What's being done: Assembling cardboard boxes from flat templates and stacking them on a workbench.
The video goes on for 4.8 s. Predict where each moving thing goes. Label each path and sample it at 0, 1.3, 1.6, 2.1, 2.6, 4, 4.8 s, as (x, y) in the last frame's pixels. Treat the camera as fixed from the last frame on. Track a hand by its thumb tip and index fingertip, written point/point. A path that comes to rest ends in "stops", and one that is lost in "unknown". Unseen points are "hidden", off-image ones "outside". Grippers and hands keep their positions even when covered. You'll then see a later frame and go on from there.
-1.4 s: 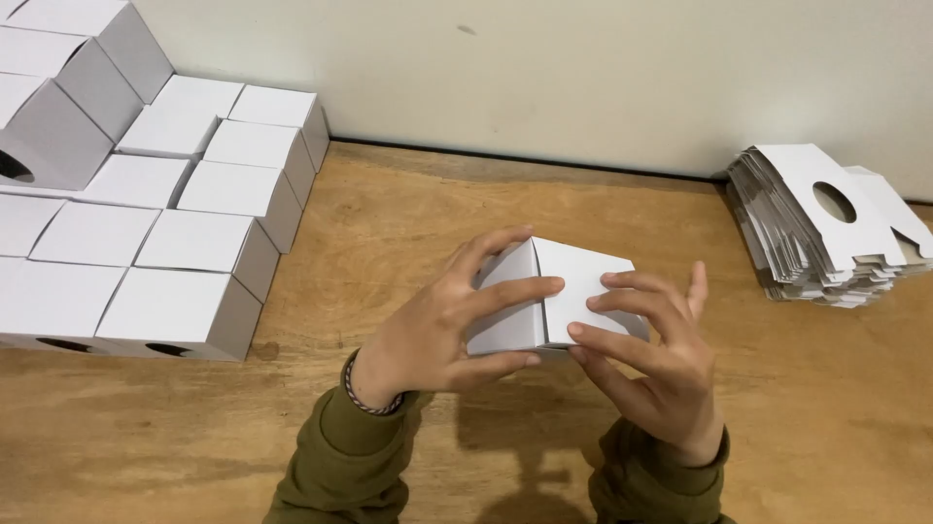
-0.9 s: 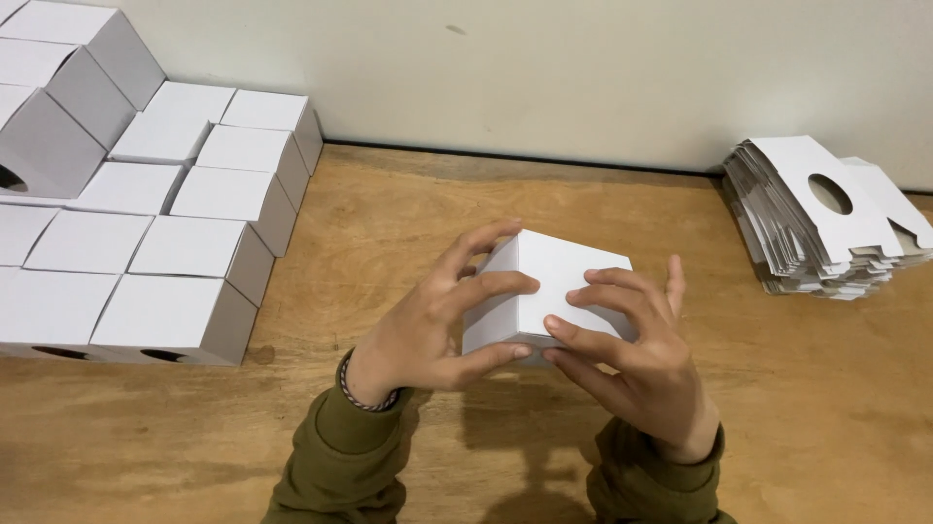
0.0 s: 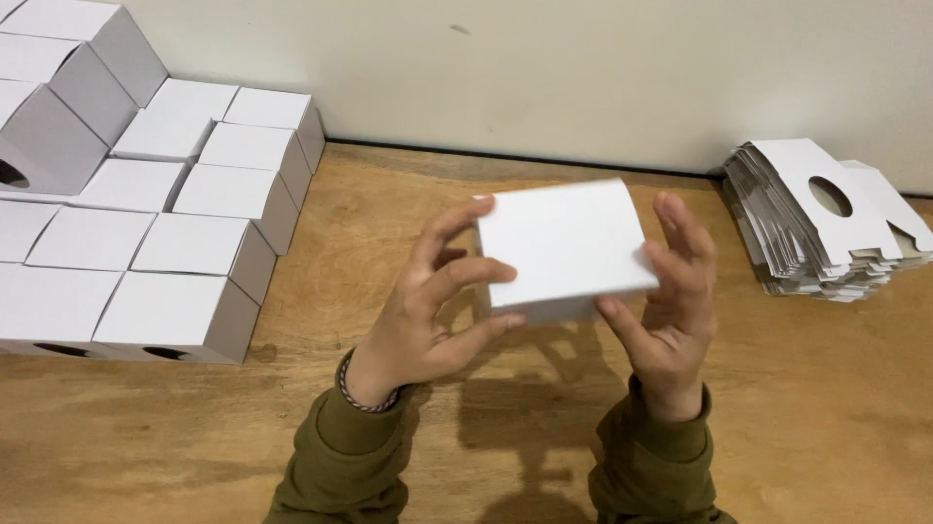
white cardboard box with oval window: (563, 252) (419, 184) (427, 144) (197, 14) (126, 41) (150, 37) (150, 37)
white cardboard box template with oval window: (840, 204) (840, 204) (840, 204) (840, 204) (840, 204) (840, 204) outside
left hand: (517, 318)/(510, 273) (463, 279)/(438, 190) (432, 239)/(421, 181) (191, 79)/(167, 46) (130, 100)/(103, 63) (343, 80)/(335, 69) (766, 137)/(708, 126)
right hand: (605, 295)/(651, 245) (549, 276)/(602, 205) (521, 255)/(556, 199) (279, 92)/(292, 40) (195, 109)/(199, 60) (444, 113)/(438, 71) (825, 184)/(841, 180)

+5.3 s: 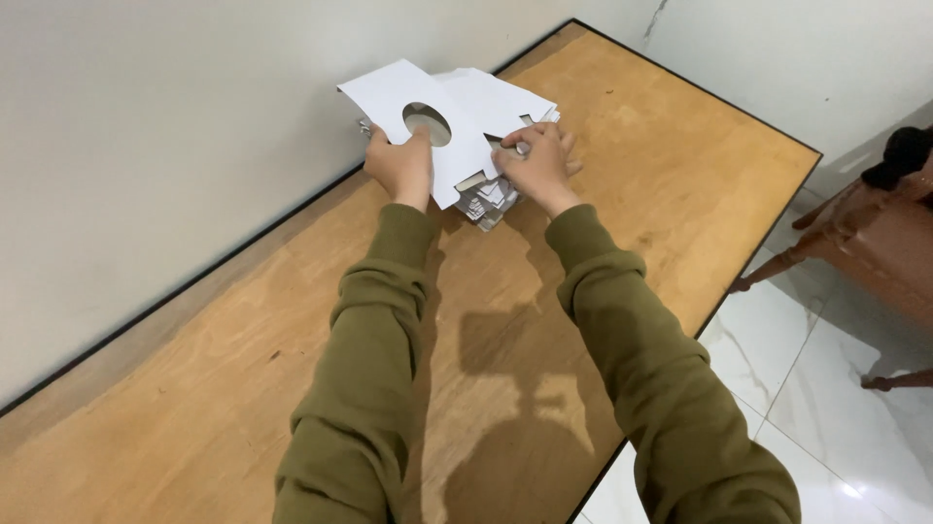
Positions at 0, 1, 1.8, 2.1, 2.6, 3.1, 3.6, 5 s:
white cardboard box template with oval window: (445, 125) outside outside outside outside outside outside outside
left hand: (424, 125)/(378, 125) outside outside outside outside outside outside outside/(26, 500)
right hand: (497, 156)/(506, 150) outside/(91, 455) (159, 499)/(190, 352) outside/(132, 378) outside/(112, 456) (243, 512)/(214, 425) outside/(173, 367) (264, 449)/(208, 377)

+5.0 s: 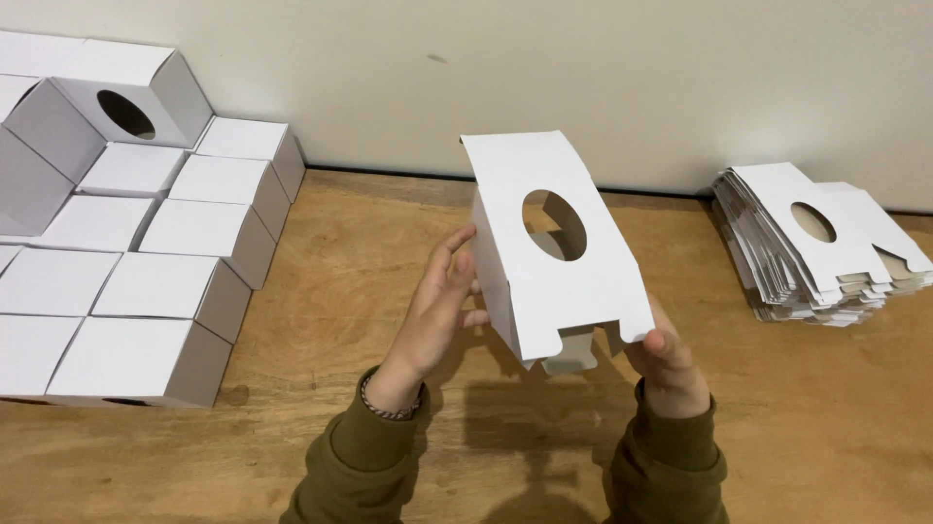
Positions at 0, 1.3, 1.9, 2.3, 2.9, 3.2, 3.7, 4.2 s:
white cardboard box template with oval window: (558, 262) (554, 251) (515, 269) (511, 271) (522, 286) (530, 293) (543, 283) (529, 276)
left hand: (461, 258)/(470, 232) (466, 331)/(484, 230) (487, 293)/(488, 271) (484, 287)/(502, 265) (516, 297)/(493, 249) (505, 280)/(502, 243) (518, 288)/(510, 239) (535, 310)/(514, 255)
right hand: (650, 323)/(606, 249) (621, 307)/(605, 276) (580, 319)/(546, 291) (562, 316)/(550, 282) (583, 302)/(570, 282) (556, 342)/(567, 293) (624, 333)/(595, 287) (563, 322)/(577, 300)

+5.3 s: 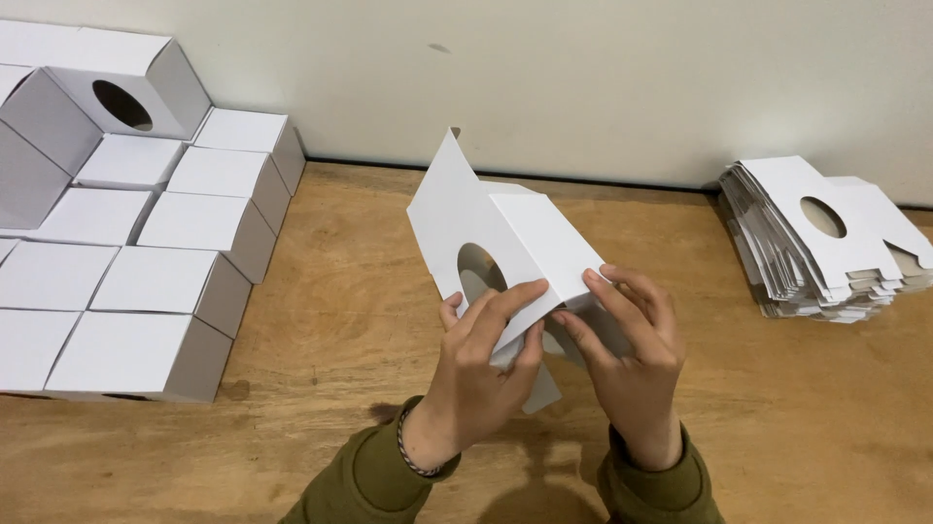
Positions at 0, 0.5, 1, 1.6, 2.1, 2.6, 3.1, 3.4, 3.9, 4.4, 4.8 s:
white cardboard box template with oval window: (525, 265) (522, 264) (530, 275) (547, 261) (539, 258) (535, 258) (536, 262) (547, 262) (545, 267) (540, 279) (541, 276)
left hand: (537, 329)/(546, 291) (543, 329)/(533, 285) (549, 339)/(539, 286) (539, 308)/(543, 280) (538, 304)/(545, 283) (523, 294)/(528, 266) (538, 308)/(497, 284) (536, 308)/(499, 339) (543, 317)/(537, 306) (501, 290)/(501, 280) (512, 328)/(510, 276)
right hand: (563, 313)/(591, 278) (564, 318)/(596, 277) (592, 305)/(605, 289) (585, 307)/(586, 289) (583, 301)/(590, 289) (576, 325)/(596, 284) (617, 323)/(613, 280) (641, 329)/(627, 284) (640, 329)/(620, 278) (609, 378)/(570, 353) (569, 359)/(590, 360)

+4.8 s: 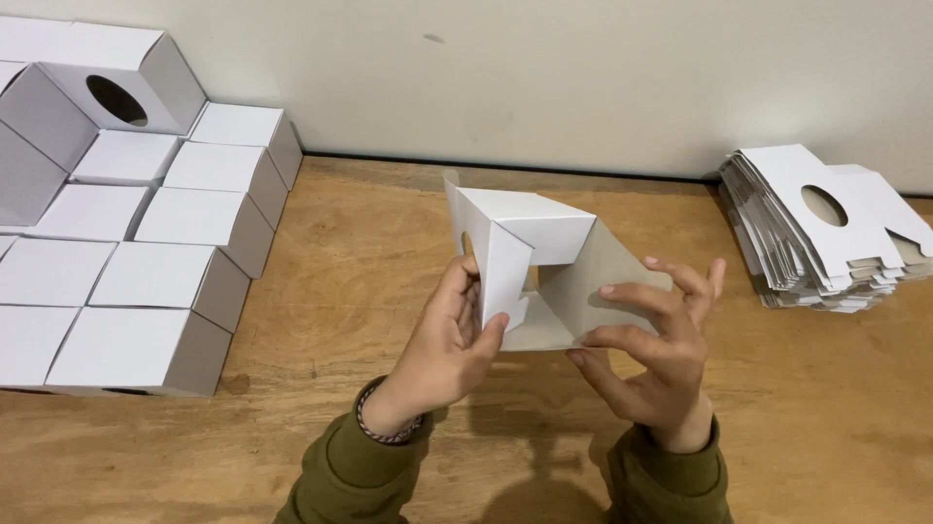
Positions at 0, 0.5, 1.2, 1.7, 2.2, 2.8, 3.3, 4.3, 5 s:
white cardboard box template with oval window: (536, 266) (526, 259) (523, 261) (525, 267) (520, 261) (513, 264) (526, 269) (539, 267) (554, 257)
left hand: (508, 319)/(505, 268) (512, 294)/(504, 256) (533, 317)/(511, 322) (528, 323)/(510, 322) (509, 305)/(506, 284) (508, 311)/(502, 295) (523, 313)/(516, 298) (522, 352)/(521, 276) (555, 345)/(533, 288)
right hand: (565, 349)/(586, 350) (586, 331)/(586, 337) (569, 296)/(587, 308) (570, 304)/(584, 316) (548, 330)/(570, 311) (545, 333)/(561, 312) (552, 335)/(552, 315) (554, 343)/(554, 332) (546, 357)/(573, 347)

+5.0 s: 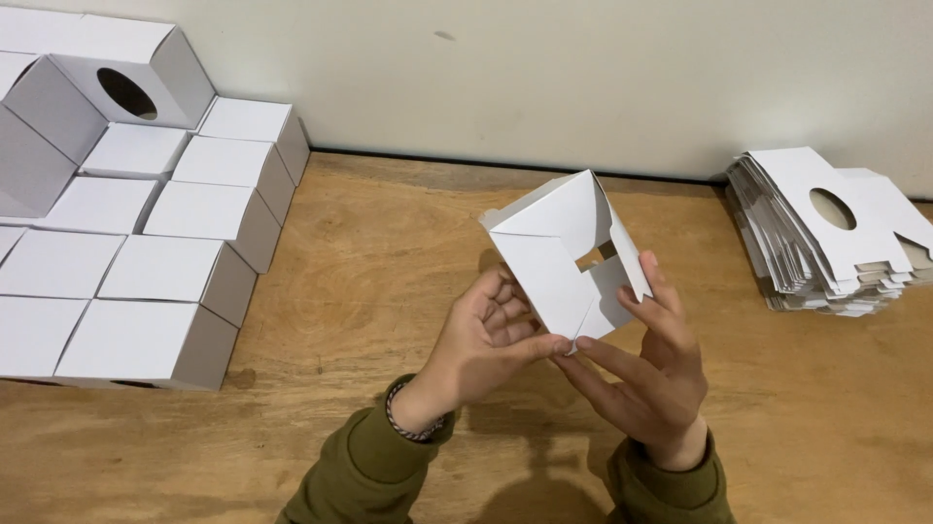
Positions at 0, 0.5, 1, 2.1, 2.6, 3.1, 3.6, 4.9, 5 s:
white cardboard box template with oval window: (566, 256) (597, 257) (571, 354) (583, 364) (584, 369) (592, 370) (590, 370) (568, 238) (567, 241)
left hand: (565, 343)/(543, 287) (569, 345)/(554, 286) (532, 410)/(536, 288) (545, 422)/(566, 374) (544, 409)/(577, 352) (552, 419)/(576, 356) (553, 423)/(575, 359) (537, 305)/(527, 296) (541, 309)/(531, 293)
right hand: (555, 356)/(584, 345) (586, 348)/(773, 319) (627, 420)/(676, 348) (615, 366)/(618, 332) (619, 360)/(618, 330) (622, 358)/(617, 347) (617, 361)/(605, 352) (595, 324)/(652, 303) (596, 321)/(664, 297)

